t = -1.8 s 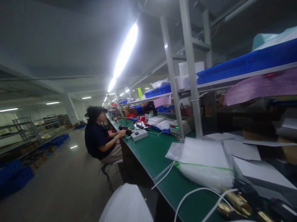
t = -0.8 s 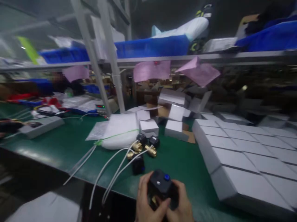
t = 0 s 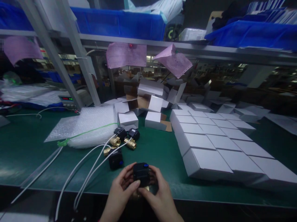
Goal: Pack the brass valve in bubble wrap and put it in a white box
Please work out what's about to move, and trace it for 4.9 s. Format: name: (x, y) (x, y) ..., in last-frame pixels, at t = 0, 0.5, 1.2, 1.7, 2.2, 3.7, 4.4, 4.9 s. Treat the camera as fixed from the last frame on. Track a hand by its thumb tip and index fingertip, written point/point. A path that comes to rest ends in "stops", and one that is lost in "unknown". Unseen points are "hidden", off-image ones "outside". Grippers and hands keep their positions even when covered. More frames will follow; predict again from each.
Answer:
brass valve with black actuator and white cable: (142, 178) (132, 178) (136, 175) (130, 175) (137, 173) (130, 181) (126, 175) (127, 175)
left hand: (140, 179)/(136, 165) (125, 171)/(130, 167) (127, 175)/(140, 170) (129, 175)/(139, 170) (127, 173)/(134, 165) (128, 172)/(124, 167) (128, 171)/(120, 165) (132, 168)/(123, 165)
right hand: (141, 188)/(144, 168) (134, 199)/(142, 177) (134, 198)/(138, 187) (128, 192)/(135, 187) (141, 190)/(140, 182) (146, 205)/(145, 213) (145, 218)/outside (142, 206)/(139, 211)

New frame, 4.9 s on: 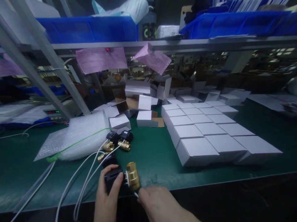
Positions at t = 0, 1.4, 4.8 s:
brass valve with black actuator and white cable: (122, 178) (132, 197) (159, 161)
left hand: (122, 171)/(116, 169) (136, 189)/(130, 183) (131, 165)/(137, 169)
right hand: (140, 205)/(138, 210) (136, 184)/(144, 183) (167, 172)/(166, 161)

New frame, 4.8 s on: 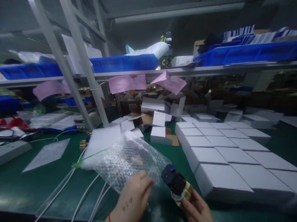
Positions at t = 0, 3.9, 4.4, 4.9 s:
white cardboard box: (161, 136) (160, 134) (163, 167) (166, 179)
left hand: (148, 184)/(154, 189) (171, 143)/(170, 142) (179, 175)/(179, 186) (152, 175)/(150, 188)

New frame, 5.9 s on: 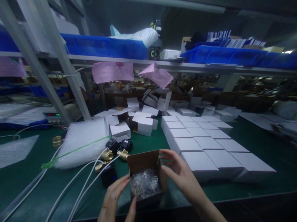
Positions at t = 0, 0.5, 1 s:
white cardboard box: (146, 182) (148, 187) (151, 195)
left hand: (131, 195)/(129, 182) (142, 199)/(144, 189) (137, 199)/(140, 179)
right hand: (163, 165)/(161, 155) (145, 175)/(144, 174) outside/(145, 194)

